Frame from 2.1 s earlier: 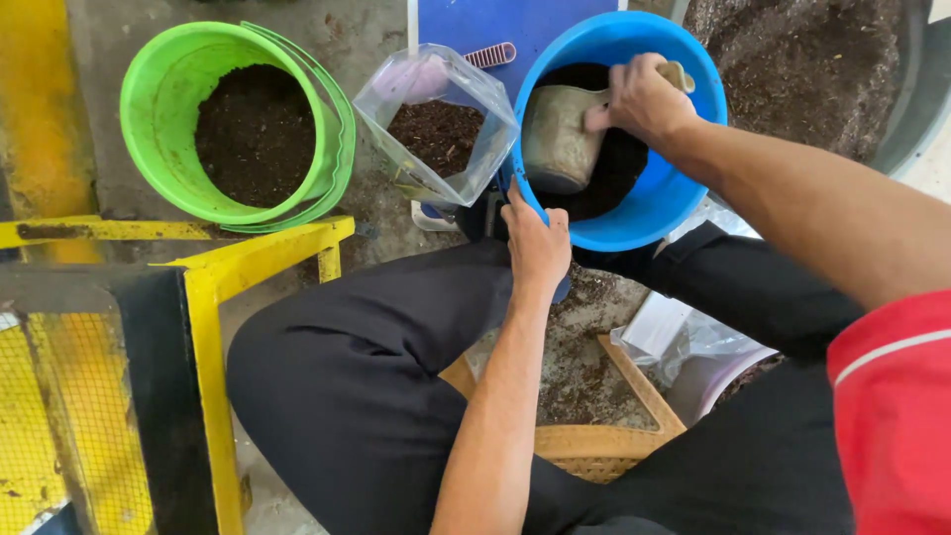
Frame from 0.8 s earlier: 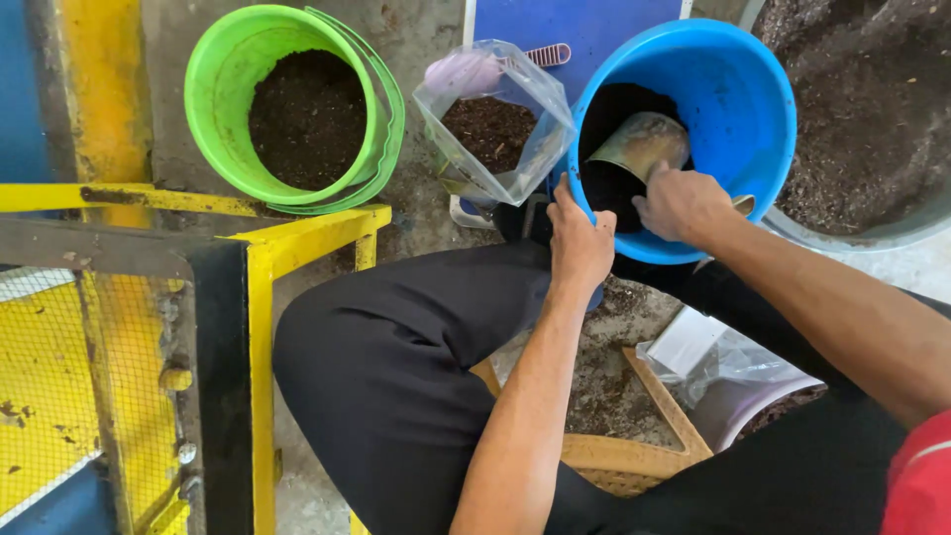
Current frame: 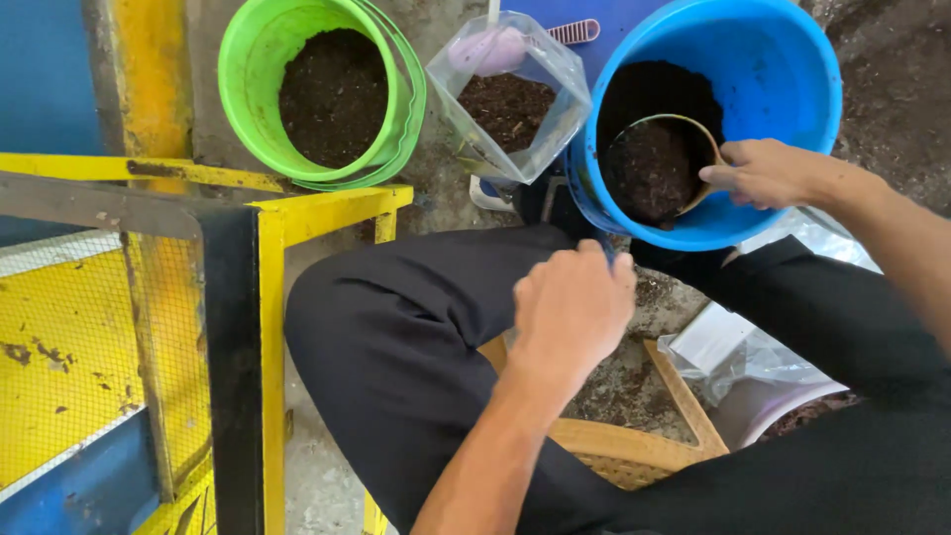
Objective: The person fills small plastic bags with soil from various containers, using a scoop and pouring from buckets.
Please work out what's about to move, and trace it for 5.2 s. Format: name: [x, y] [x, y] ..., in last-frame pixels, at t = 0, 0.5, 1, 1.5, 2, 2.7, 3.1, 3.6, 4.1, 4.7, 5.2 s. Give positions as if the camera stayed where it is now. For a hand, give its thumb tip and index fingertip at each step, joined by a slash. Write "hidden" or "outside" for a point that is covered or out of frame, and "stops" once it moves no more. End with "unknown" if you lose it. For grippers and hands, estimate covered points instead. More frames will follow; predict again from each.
yellow-green handled scoop: [660, 168] [682, 153] [730, 127] [722, 127] [732, 117] [736, 68] outside outside [536, 1] [513, 23] [505, 34]
clear plastic bag of soil: [507, 101] [507, 101] [485, 93] [483, 93] [489, 89] [479, 92] [476, 90] [468, 94] [476, 101] [483, 116] [487, 128]
left hand: [619, 251]/[582, 267] [469, 93]/[387, 81] [437, 110]/[412, 101] [430, 106]/[412, 104] [430, 105]/[416, 106] [421, 102]/[407, 105] [421, 98]/[409, 105] [424, 96]/[410, 105] [425, 96]/[413, 104] [427, 97]/[417, 100] [421, 102]/[417, 96]
right hand: [701, 172]/[724, 182] [723, 183]/[724, 199] [754, 173]/[753, 191] [749, 178]/[741, 192] [759, 172]/[745, 188] [764, 164]/[740, 149] [684, 91]/[652, 67] [617, 83]/[626, 59] [583, 97]/[601, 60] [565, 127]/[573, 94] [568, 135]/[561, 79]

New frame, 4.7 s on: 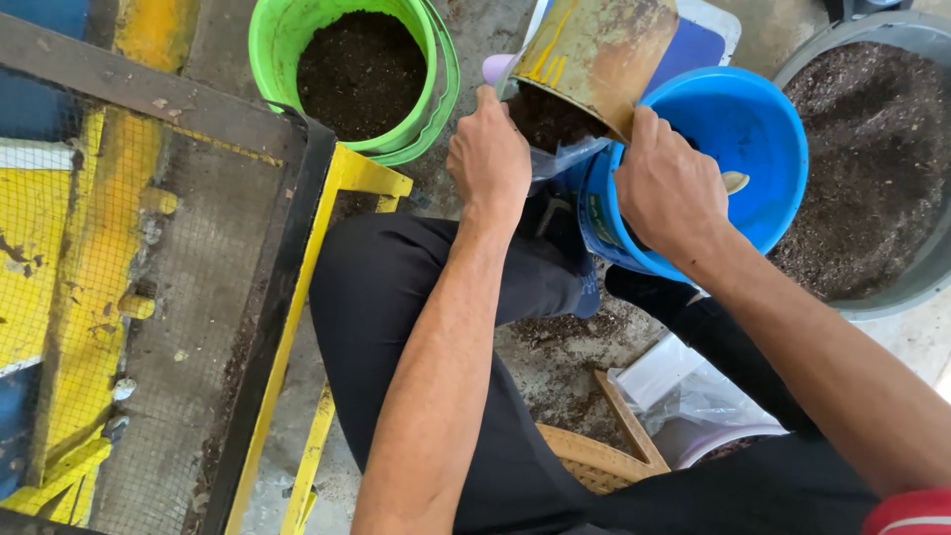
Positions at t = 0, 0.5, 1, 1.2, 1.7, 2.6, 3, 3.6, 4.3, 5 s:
yellow-green handled scoop: [597, 62] [585, 72] [584, 81] [581, 82] [597, 73] [687, 190] [707, 164] stops
clear plastic bag of soil: [553, 134] [553, 146] [550, 158] [547, 162] [557, 150] [559, 101] [552, 111] [558, 116] [574, 142] [571, 126]
left hand: [506, 105]/[493, 105] [498, 108]/[494, 102] [498, 110]/[494, 102] [497, 108]/[494, 103] [498, 113]/[492, 106] [507, 105]/[496, 107] [497, 116]/[482, 117] [503, 113]/[496, 125] [522, 132]/[513, 137] [518, 122]/[508, 123]
right hand: [627, 161]/[642, 134] [626, 169]/[634, 119] [628, 171]/[633, 127] [629, 171]/[632, 128] [630, 163]/[639, 122] [701, 214]/[727, 199] [581, 82]/[594, 43] [607, 54]/[610, 61] [649, 104]/[648, 117] [629, 87]/[644, 86]

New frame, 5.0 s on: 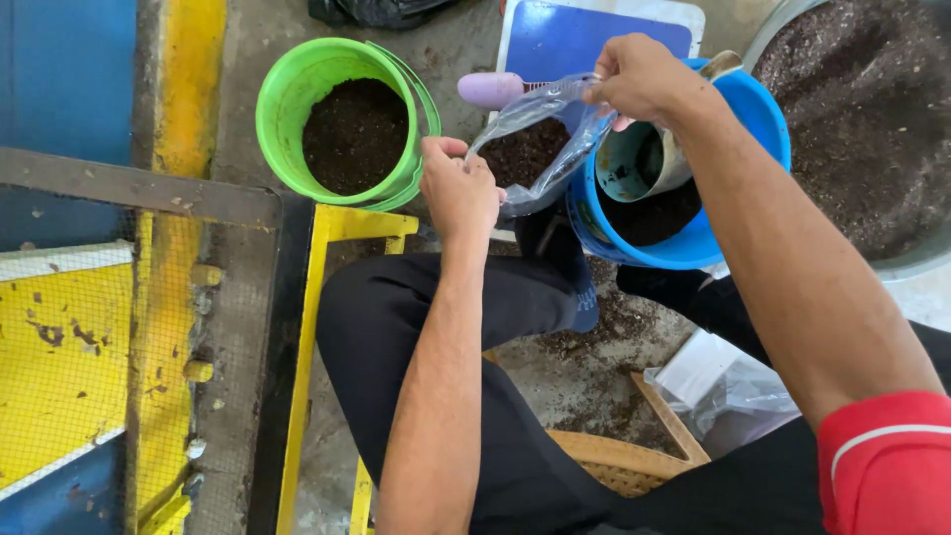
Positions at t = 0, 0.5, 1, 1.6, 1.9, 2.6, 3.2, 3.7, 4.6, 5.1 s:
left hand: [480, 154]/[471, 156] [484, 155]/[473, 167] [474, 170]/[470, 183] [457, 189]/[460, 192] [471, 183]/[467, 198] [467, 165]/[450, 165] [468, 160]/[450, 165] [468, 154]/[449, 157] [452, 166]/[462, 176] [476, 168]/[466, 180]
right hand: [587, 98]/[603, 93] [619, 68]/[630, 61] [643, 59]/[640, 64] [608, 102]/[598, 107] [619, 93]/[628, 103] [614, 83]/[621, 57] [542, 160]/[509, 144] [543, 119]/[548, 73] [581, 69]/[594, 89] [595, 49]/[603, 87]

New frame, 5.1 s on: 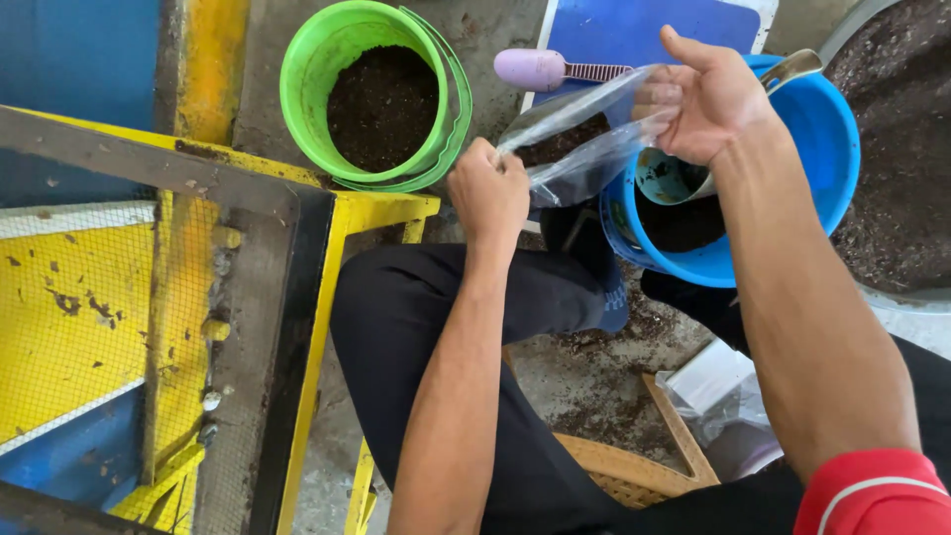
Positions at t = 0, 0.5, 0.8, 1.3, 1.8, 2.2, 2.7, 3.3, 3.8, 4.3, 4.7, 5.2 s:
yellow-green handled scoop: [676, 175] [676, 175] [676, 175] [676, 175] [676, 175] [736, 149] [736, 152] [743, 180] [725, 157] [734, 180] [742, 184] [728, 179]
blue plastic bucket: [737, 171] [737, 171] [737, 171] [737, 171] [737, 171] [737, 171] [737, 171] [737, 171] [737, 171] [737, 171] [737, 171] [777, 176]
clear plastic bag of soil: [574, 140] [567, 133] [566, 136] [574, 135] [605, 132] [609, 131] [614, 126] [616, 137] [615, 140] [629, 134] stops
left hand: [515, 154]/[503, 167] [516, 132]/[494, 138] [505, 122]/[488, 134] [522, 141]/[499, 138] [538, 134]/[517, 149] [545, 136]/[522, 152] [551, 132]/[527, 148] [553, 135]/[529, 147] [552, 142]/[533, 152] [638, 161]/[594, 176] [685, 210]/[661, 211] [709, 217]/[668, 216]
right hand: [667, 28]/[670, 74] [602, 121]/[567, 113] [612, 160]/[579, 105] [603, 200]/[558, 86] [929, 69]/[926, 74] [761, 143]/[766, 139] [760, 106]/[767, 90] [755, 214]/[767, 203] [791, 188]/[770, 173] [710, 248]/[711, 227] [706, 249]/[705, 246] [669, 199]/[675, 210]

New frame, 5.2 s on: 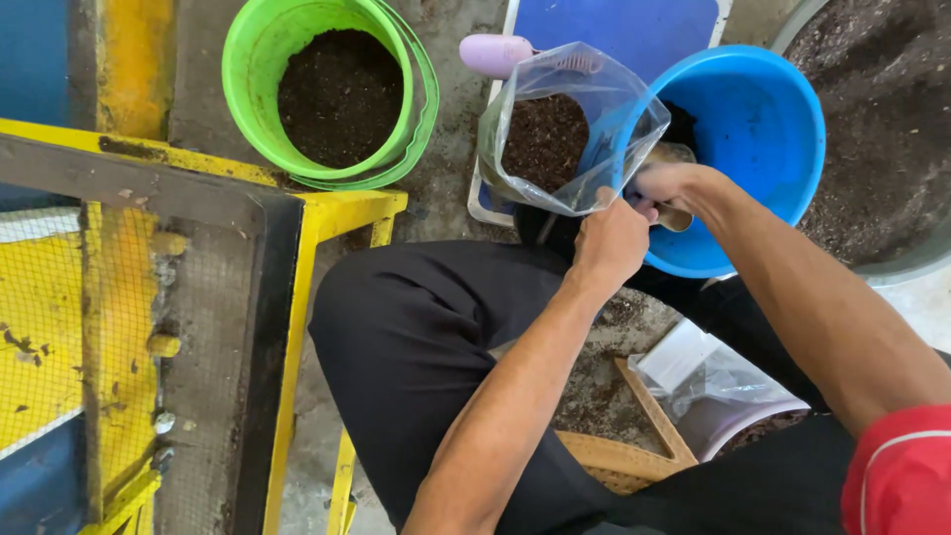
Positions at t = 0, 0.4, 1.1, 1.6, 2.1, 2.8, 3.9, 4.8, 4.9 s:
yellow-green handled scoop: [669, 166] [672, 171] [729, 157] [749, 153] [681, 75] [714, 20] [596, 48] [563, 54] [553, 59]
blue plastic bucket: [712, 160] [720, 158] [678, 145] stops
clear plastic bag of soil: [568, 131] [568, 131] [568, 131] [540, 104] [522, 116] [527, 116] [521, 121] [532, 127] [530, 137]
left hand: [652, 204]/[612, 204] [634, 210]/[610, 202] [527, 125]/[474, 150] [477, 106]/[438, 109] [473, 99]/[458, 114] [477, 97]/[462, 106] [472, 98]/[462, 104] [463, 104]/[461, 104] [461, 104]/[459, 103]
right hand: [612, 186]/[618, 197] [656, 213]/[680, 210] [731, 213]/[725, 221] [751, 219]/[747, 238] [724, 165]/[710, 171] [794, 105]/[761, 128] [638, 154]/[687, 135] [611, 169]/[655, 152] [608, 169]/[650, 151]

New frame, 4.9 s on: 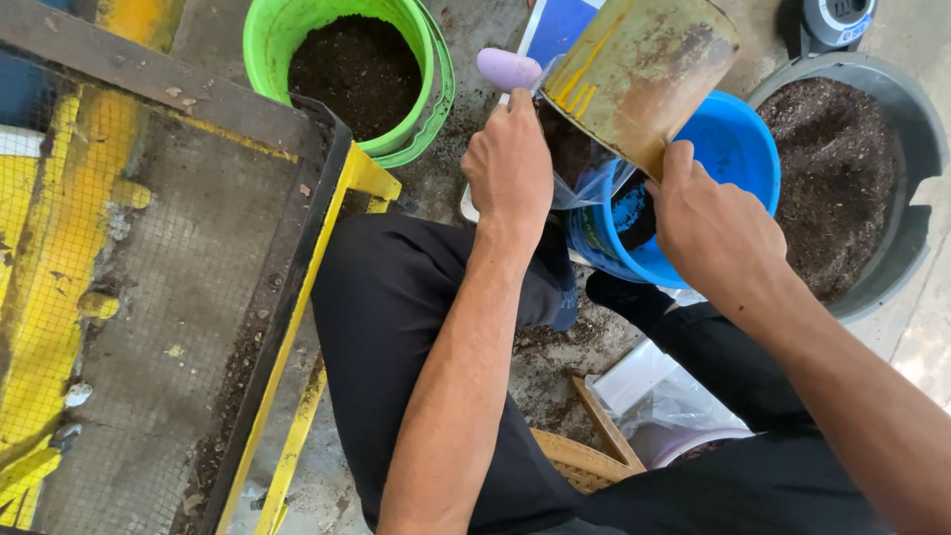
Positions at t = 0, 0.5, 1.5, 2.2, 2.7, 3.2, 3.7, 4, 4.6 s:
yellow-green handled scoop: [642, 77] [637, 83] [649, 93] [904, 192] [942, 245] [837, 196] stops
blue plastic bucket: [681, 190] [681, 190] [681, 190] [681, 190] [681, 190] [681, 190] [698, 214] [699, 199] [698, 209]
clear plastic bag of soil: [580, 152] [577, 167] [573, 175] [550, 129] [549, 147] [550, 143] [553, 141] [543, 147] [551, 131]
left hand: [524, 112]/[520, 112] [518, 111]/[516, 106] [543, 121]/[511, 102] [520, 129]/[489, 125] [511, 144]/[483, 139] [514, 136]/[485, 134] [502, 127]/[492, 132] [500, 128]/[492, 131] [508, 127]/[492, 130]
right hand: [648, 187]/[684, 179] [669, 183]/[685, 173] [658, 197]/[682, 187] [801, 240]/[829, 242] [857, 263]/[833, 272] [706, 255]/[679, 267] [670, 284]/[678, 265] [690, 274]/[704, 254] [685, 282]/[706, 264]

